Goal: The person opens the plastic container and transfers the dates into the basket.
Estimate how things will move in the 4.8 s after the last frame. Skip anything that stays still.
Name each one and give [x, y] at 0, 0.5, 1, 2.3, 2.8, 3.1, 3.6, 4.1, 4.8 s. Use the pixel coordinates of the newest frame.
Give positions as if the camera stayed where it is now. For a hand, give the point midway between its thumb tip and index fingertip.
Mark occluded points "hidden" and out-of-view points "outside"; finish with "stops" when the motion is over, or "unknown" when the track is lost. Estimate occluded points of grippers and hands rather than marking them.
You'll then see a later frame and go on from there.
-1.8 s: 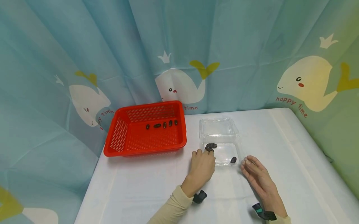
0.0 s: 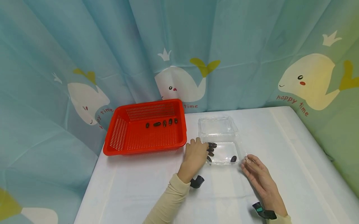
dark oval date: [209, 159] [209, 159] [209, 159] [210, 160] [210, 160] [210, 157] [203, 143] [192, 118] [170, 111]
left hand: [207, 152] [206, 151] [210, 158] [208, 160] [209, 159] [209, 157] [203, 144] [192, 119] [167, 109]

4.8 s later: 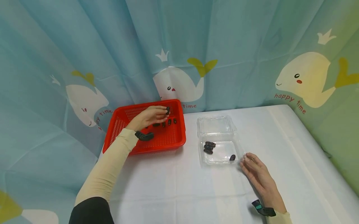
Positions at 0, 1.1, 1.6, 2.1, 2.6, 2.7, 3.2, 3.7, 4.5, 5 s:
dark oval date: [168, 111] [170, 127] [172, 130] stops
left hand: [165, 110] [169, 127] [172, 130] [172, 131] [169, 130] [168, 128] [172, 120] [177, 120] [206, 142] [211, 149]

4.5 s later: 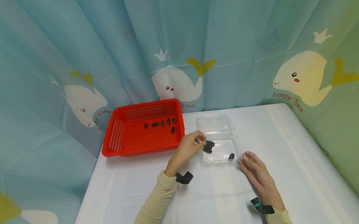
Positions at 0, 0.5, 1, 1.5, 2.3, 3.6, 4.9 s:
dark oval date: [208, 151] [208, 151] [208, 151] [210, 151] [210, 152] [203, 150] [171, 116]
left hand: [205, 141] [210, 148] [209, 151] [208, 151] [209, 151] [205, 149] [171, 114]

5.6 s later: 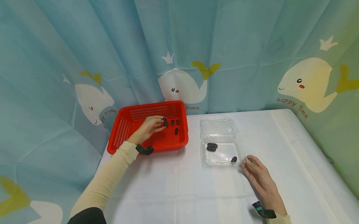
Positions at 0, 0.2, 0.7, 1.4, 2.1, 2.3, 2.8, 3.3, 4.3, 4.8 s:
dark oval date: [165, 121] [164, 125] [165, 129] [170, 129] [172, 131] stops
left hand: [164, 119] [163, 123] [164, 127] [168, 128] [169, 130] [169, 130] [165, 127] [170, 120] [200, 131] [218, 143]

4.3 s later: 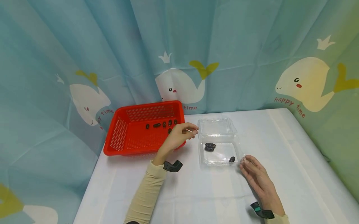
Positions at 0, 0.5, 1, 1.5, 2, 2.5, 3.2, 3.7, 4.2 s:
dark oval date: [232, 159] [232, 159] [232, 159] [232, 159] [234, 161] [234, 161] [232, 162] [229, 160] [220, 148]
left hand: [198, 131] [217, 144] [228, 151] [233, 156] [236, 160] [235, 162] [233, 164] [232, 160] [222, 150]

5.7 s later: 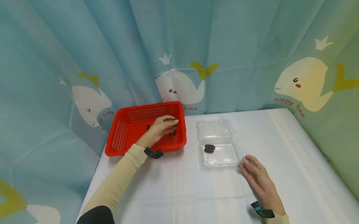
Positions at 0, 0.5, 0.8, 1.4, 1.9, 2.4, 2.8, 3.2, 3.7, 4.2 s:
dark oval date: [173, 126] [168, 124] [165, 125] [165, 131] [164, 134] stops
left hand: [176, 120] [169, 120] [166, 121] [166, 128] [164, 131] [165, 132] [166, 132] [164, 133] [162, 128] [174, 123]

